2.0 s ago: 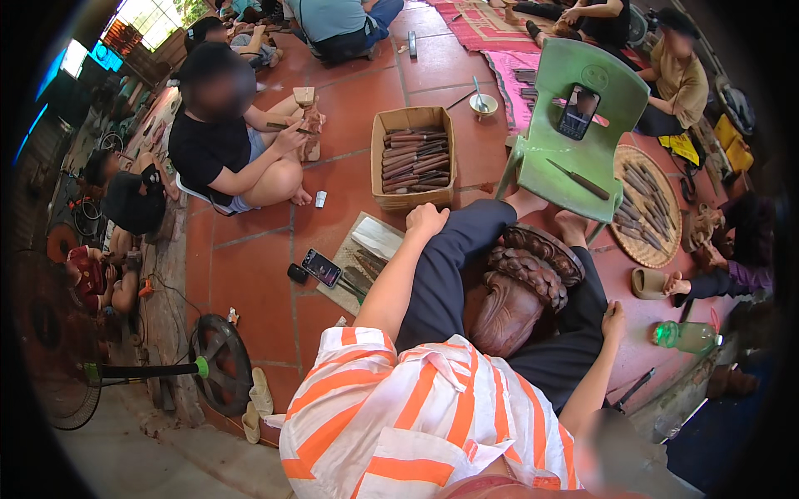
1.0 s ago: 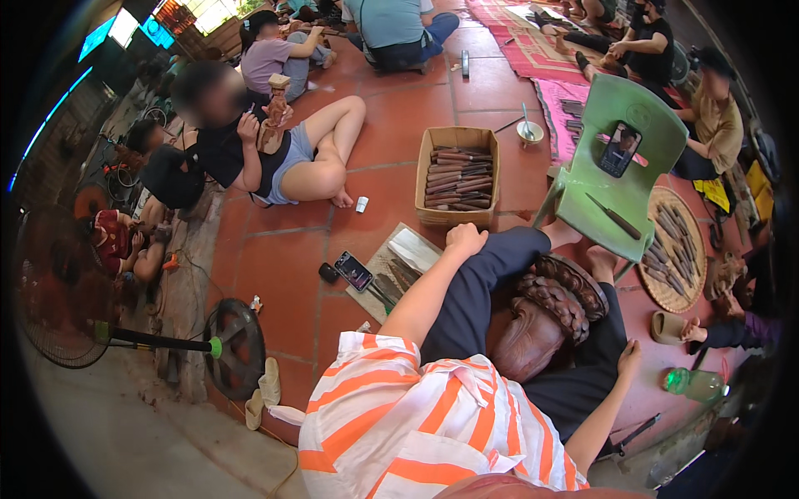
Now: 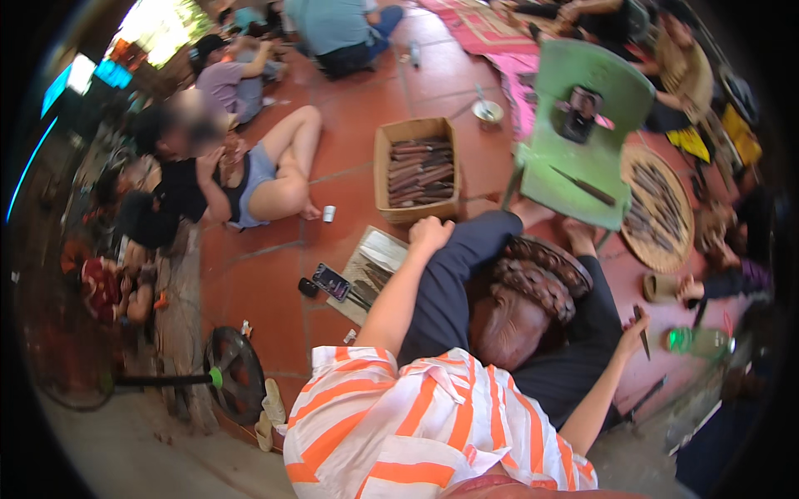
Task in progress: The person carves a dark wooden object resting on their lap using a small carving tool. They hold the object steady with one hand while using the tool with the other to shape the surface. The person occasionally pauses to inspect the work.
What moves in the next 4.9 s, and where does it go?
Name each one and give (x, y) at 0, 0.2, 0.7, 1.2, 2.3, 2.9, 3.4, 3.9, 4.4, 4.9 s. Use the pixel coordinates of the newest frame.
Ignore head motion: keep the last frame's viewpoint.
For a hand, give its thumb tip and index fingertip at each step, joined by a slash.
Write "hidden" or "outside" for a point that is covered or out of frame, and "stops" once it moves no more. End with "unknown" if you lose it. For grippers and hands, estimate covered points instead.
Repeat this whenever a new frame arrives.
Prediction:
flat metal carving tool: (643, 337) (610, 364) (559, 363) (564, 340) (586, 307) (575, 313) (583, 318) (571, 326) (577, 332) (549, 374)
left hand: (452, 222)/(436, 228) (449, 221)/(433, 226) (447, 221)/(431, 224) (445, 221)/(429, 225) (446, 221)/(429, 224) (447, 222)/(430, 225) (446, 222)/(430, 225) (446, 222)/(431, 224) (446, 221)/(429, 225) (494, 343)/(512, 316)
right hand: (645, 315)/(639, 306) (609, 335)/(603, 330) (551, 338)/(548, 339) (557, 315)/(556, 317) (562, 298)/(559, 299) (556, 298)/(556, 299) (563, 302)/(559, 299) (558, 306)/(556, 304) (558, 310)/(554, 312) (548, 338)/(551, 336)

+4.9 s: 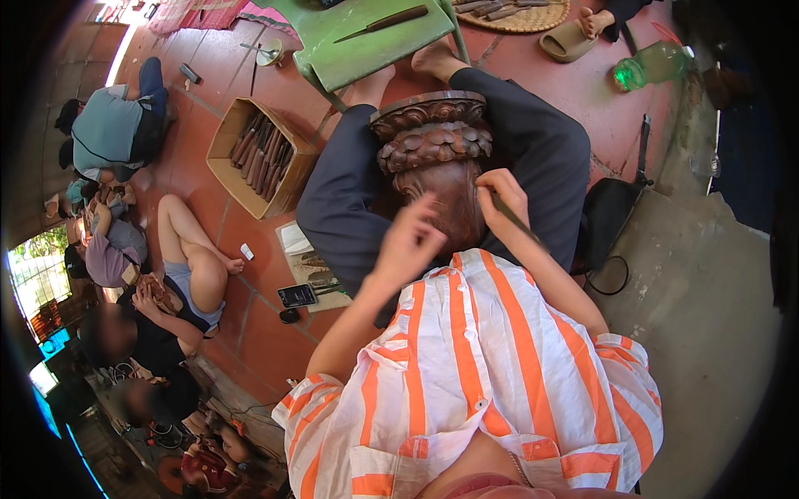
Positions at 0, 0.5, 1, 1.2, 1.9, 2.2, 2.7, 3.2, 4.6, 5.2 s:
flat metal carving tool: (514, 218) (456, 201) (459, 200) (460, 203) (459, 199) (456, 211) (524, 190) (494, 189) (527, 185) (504, 134)
left hand: (434, 235)/(427, 197) (482, 219)/(471, 225) (477, 211)/(477, 212) (478, 213)/(477, 213) (476, 212)/(472, 216) (480, 229)/(472, 226) (448, 158)/(423, 125) (447, 168)/(451, 172) (427, 181)/(432, 188) (441, 202)/(393, 178)
right hand: (481, 186)/(481, 182) (448, 182)/(454, 165) (445, 182)/(453, 163) (446, 186)/(454, 167) (445, 185)/(454, 166) (444, 199)/(446, 180) (493, 170)/(487, 166) (466, 168)/(466, 165) (495, 169)/(489, 173) (467, 143)/(464, 141)

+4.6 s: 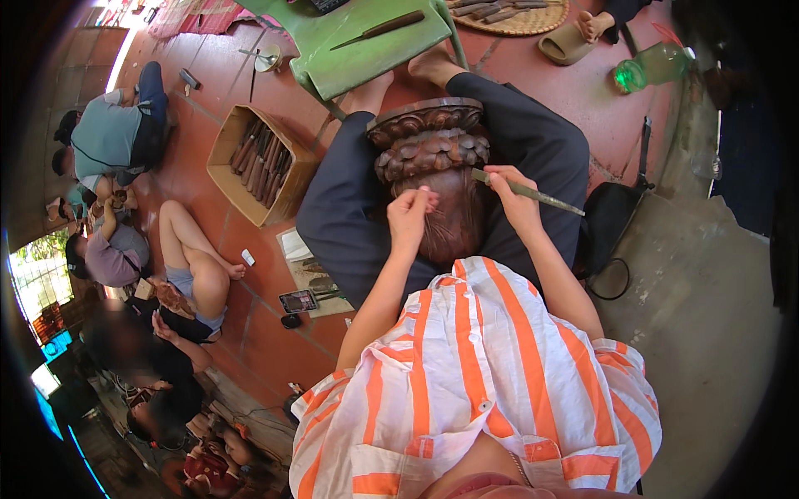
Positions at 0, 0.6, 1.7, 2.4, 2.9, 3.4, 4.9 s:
flat metal carving tool: (527, 192) (504, 142) (524, 196) (492, 184) stops
left hand: (427, 189)/(431, 195) (441, 209)/(392, 184) (437, 208)/(390, 184) (426, 200)/(386, 179) (426, 199)/(385, 179) unknown
right hand: (494, 176)/(489, 180) (466, 150)/(464, 149) (487, 176)/(481, 174) (458, 164)/(460, 160) stops

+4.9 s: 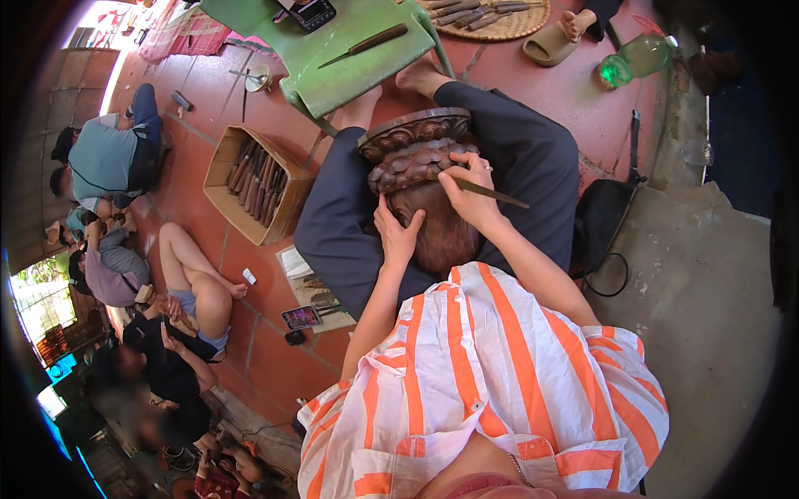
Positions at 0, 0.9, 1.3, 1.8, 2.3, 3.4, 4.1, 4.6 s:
flat metal carving tool: (486, 192) (500, 188) (506, 180) (505, 185) (503, 181) (500, 171) (497, 163) (494, 152)
right hand: (446, 176)/(448, 173) (450, 176)/(451, 173) (457, 174)/(457, 172) (456, 180)/(456, 178) (457, 178)/(458, 176) (457, 170)/(460, 167) (456, 171)/(461, 166) (451, 163)/(455, 158)

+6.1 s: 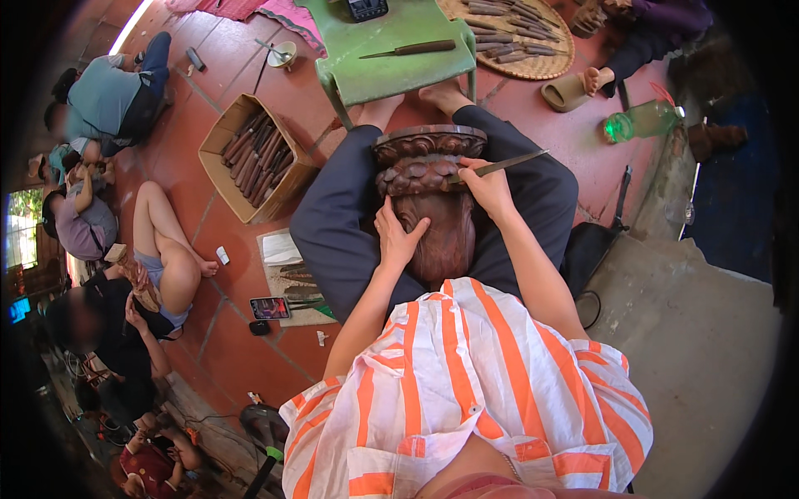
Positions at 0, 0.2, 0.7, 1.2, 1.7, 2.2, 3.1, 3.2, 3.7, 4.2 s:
flat metal carving tool: (497, 166) (491, 167) (490, 167) (493, 164) (496, 167) (500, 171) (505, 178) (502, 177) (504, 173) (518, 220)
right hand: (460, 171)/(460, 172) (458, 173)/(458, 173) (457, 175)/(457, 172) (459, 170)/(459, 167) (464, 170)/(462, 165) (468, 171)/(462, 167) (466, 177)/(467, 180) (465, 176)/(465, 179) (466, 172)/(463, 169) (483, 222)/(482, 226)

